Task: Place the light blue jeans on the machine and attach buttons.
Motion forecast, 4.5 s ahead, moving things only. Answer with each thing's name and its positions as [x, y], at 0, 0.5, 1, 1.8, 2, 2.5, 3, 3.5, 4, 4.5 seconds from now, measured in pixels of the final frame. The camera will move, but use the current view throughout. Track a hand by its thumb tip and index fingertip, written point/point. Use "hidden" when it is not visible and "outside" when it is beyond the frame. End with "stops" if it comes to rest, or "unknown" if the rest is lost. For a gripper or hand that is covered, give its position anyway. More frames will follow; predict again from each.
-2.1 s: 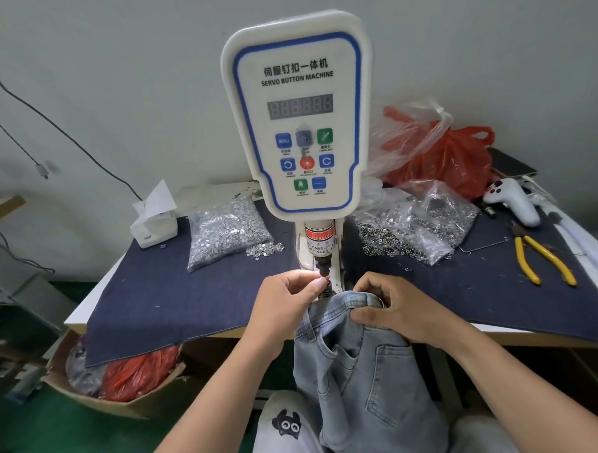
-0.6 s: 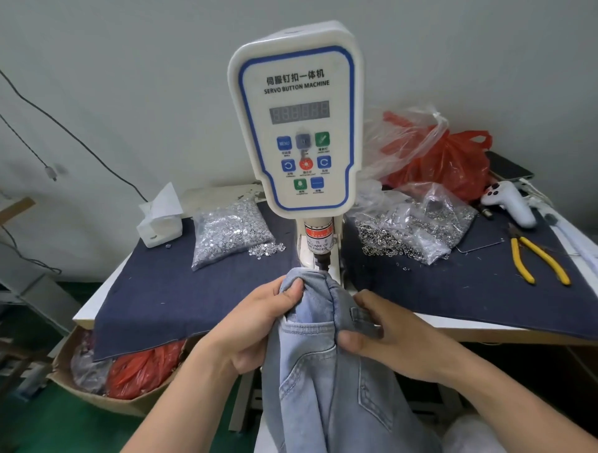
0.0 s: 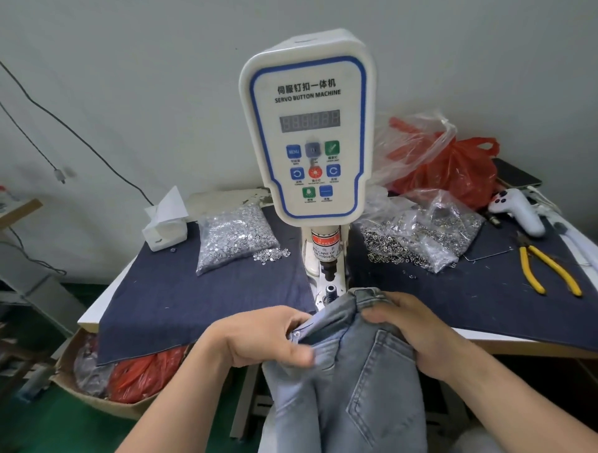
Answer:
light blue jeans: [350, 374] [350, 358] [356, 346] [347, 346] [348, 348] [346, 351] [348, 351] [347, 353] [346, 354] [352, 357]
left hand: [323, 355]/[321, 350] [318, 290]/[329, 290] [316, 299]/[309, 298] [305, 270]/[316, 275] [304, 271]/[317, 275] [302, 273]/[317, 272] [301, 273]/[315, 279] [302, 273]/[315, 282] [303, 273]/[317, 279] [313, 286]/[328, 301]
right hand: [361, 322]/[347, 316] [352, 290]/[355, 301] [357, 282]/[347, 287] [344, 284]/[345, 302] [345, 284]/[344, 299] [345, 284]/[344, 296] [344, 282]/[345, 297] [346, 282]/[345, 298] [345, 281]/[345, 298] [353, 287]/[342, 298]

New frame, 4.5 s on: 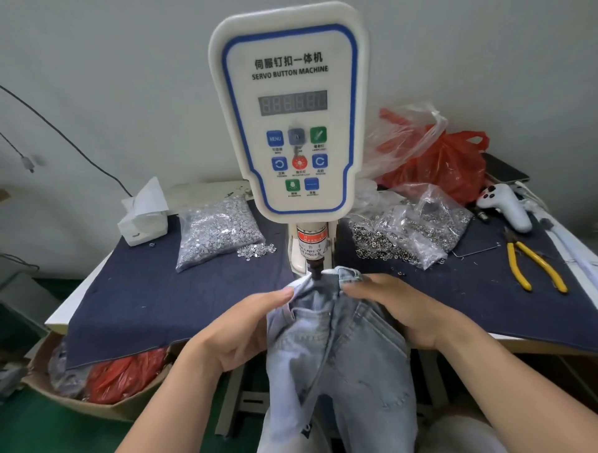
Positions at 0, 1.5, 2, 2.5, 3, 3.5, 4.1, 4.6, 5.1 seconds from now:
light blue jeans: [338, 357] [254, 348] [254, 348] [254, 348] [254, 348] [254, 348] [271, 372] [288, 387] [296, 387]
small silver metal button: hidden hidden hidden hidden hidden hidden [324, 285] [322, 272] [319, 279]
left hand: [299, 284]/[315, 299] [240, 256]/[240, 252] [242, 254]/[250, 253] [245, 252]/[244, 255] [247, 248]/[247, 253] [251, 255]/[251, 257] [254, 271]/[255, 269] [289, 294]/[291, 295] [299, 285]/[303, 286]
right hand: [340, 286]/[329, 296] [390, 253]/[392, 248] [393, 253]/[394, 249] [395, 250]/[397, 251] [401, 252]/[399, 246] [399, 246]/[399, 245] [330, 282]/[326, 286] [320, 277]/[322, 283] [318, 283]/[317, 288]

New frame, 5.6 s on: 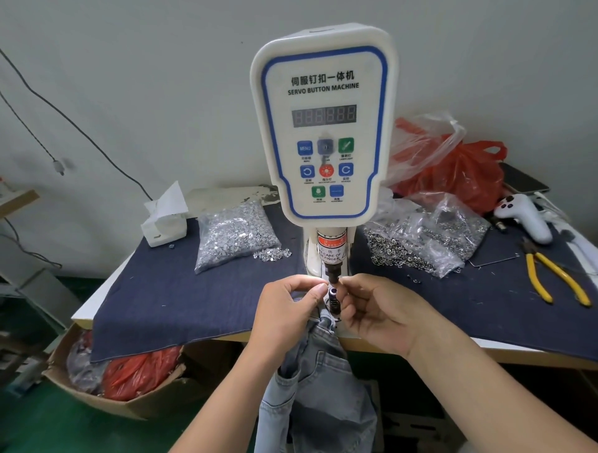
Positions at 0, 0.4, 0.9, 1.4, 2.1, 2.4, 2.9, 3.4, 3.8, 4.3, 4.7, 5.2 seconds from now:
light blue jeans: [320, 388] [322, 385] [323, 392] [320, 388] [310, 390] [311, 392] [304, 393] [322, 386] [356, 386] [344, 389] [336, 398] [340, 413]
left hand: [324, 285]/[327, 284] [330, 284]/[332, 286] [332, 285]/[336, 287] [304, 281]/[312, 280] [289, 289]/[298, 293] [289, 288]/[300, 296] [293, 278]/[299, 282] [316, 316]/[315, 296] [304, 335]/[319, 334] [280, 337]/[282, 332] [269, 347]/[260, 351] [302, 399]/[327, 374]
right hand: [335, 285]/[332, 289] [384, 273]/[373, 275] [394, 274]/[380, 275] [393, 274]/[379, 276] [334, 298]/[335, 291] [334, 297]/[334, 293] [316, 359]/[314, 355] [331, 346]/[321, 320] [352, 365]/[383, 348] [362, 361]/[357, 355] [377, 361]/[364, 348] [375, 370]/[364, 363]

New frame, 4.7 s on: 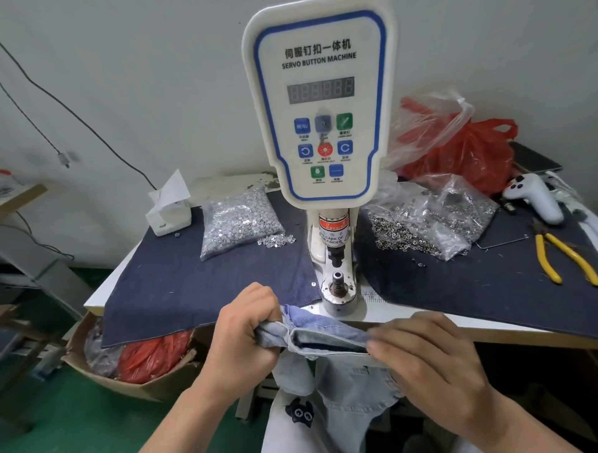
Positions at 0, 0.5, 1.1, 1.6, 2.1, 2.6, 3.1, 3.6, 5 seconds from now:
light blue jeans: [341, 378] [344, 393] [363, 399] [378, 375] [374, 354] [378, 344] stops
left hand: [273, 330]/[264, 333] [306, 379]/[330, 354] [318, 371]/[320, 367] [323, 331]/[337, 326] [321, 266]/[329, 270] [328, 279]/[329, 275] [326, 275]/[327, 277] [326, 276]/[329, 280] [324, 277]/[330, 275]
right hand: [380, 342]/[367, 329] [379, 351]/[367, 343] [363, 330]/[356, 320] [366, 324]/[357, 325] [355, 271]/[354, 294] [363, 258]/[352, 269] [362, 269]/[370, 288] [362, 270]/[368, 283] [362, 266]/[363, 286]

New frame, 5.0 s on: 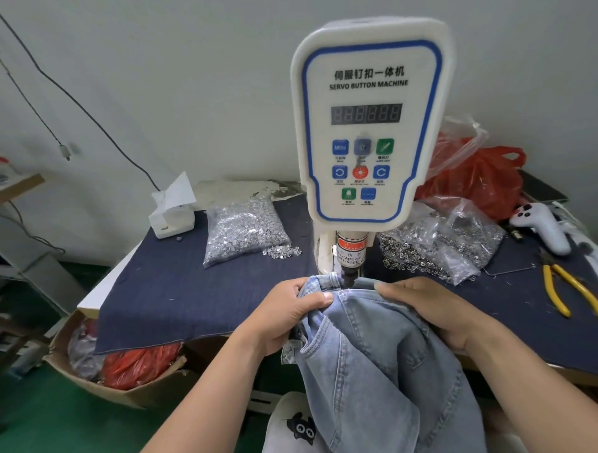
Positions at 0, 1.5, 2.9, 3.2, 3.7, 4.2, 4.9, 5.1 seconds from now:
light blue jeans: [383, 369] [321, 402] [304, 386] [303, 388] [318, 383] [326, 384] stops
left hand: [334, 295]/[339, 293] [308, 302]/[302, 356] [326, 298]/[327, 294] [324, 296]/[328, 295] [343, 288]/[346, 291] [344, 289]/[345, 292] [348, 288]/[345, 284] [344, 287]/[344, 283]
right hand: [374, 286]/[371, 306] [350, 304]/[356, 300] [345, 299]/[350, 300] stops

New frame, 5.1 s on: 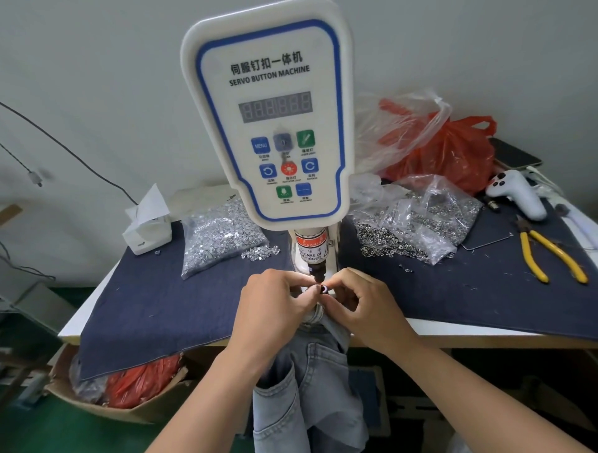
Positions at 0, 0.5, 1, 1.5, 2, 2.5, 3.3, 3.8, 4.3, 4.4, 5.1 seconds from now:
light blue jeans: [308, 385] [309, 393] [330, 402] [360, 385] [370, 358] [374, 357] [373, 360] [375, 360] [374, 360] [373, 359] [332, 393]
small silver metal button: hidden hidden hidden hidden hidden hidden hidden hidden [324, 288] [322, 288] [272, 384]
left hand: [317, 283]/[318, 278] [295, 290]/[301, 299] [314, 294]/[314, 316] [299, 304]/[310, 314] [304, 268]/[313, 282] [310, 271]/[310, 287] [311, 275]/[303, 293] [312, 275]/[304, 293] [313, 274]/[305, 293] [310, 276]/[299, 296] [302, 354]/[301, 333]
right hand: [318, 295]/[325, 294] [317, 292]/[321, 288] [332, 333]/[355, 338] [356, 322]/[367, 326] [352, 275]/[354, 299] [360, 281]/[361, 297] [361, 283]/[359, 296] [363, 283]/[361, 297] [358, 286]/[359, 299] [356, 285]/[355, 298] [309, 331]/[315, 341]

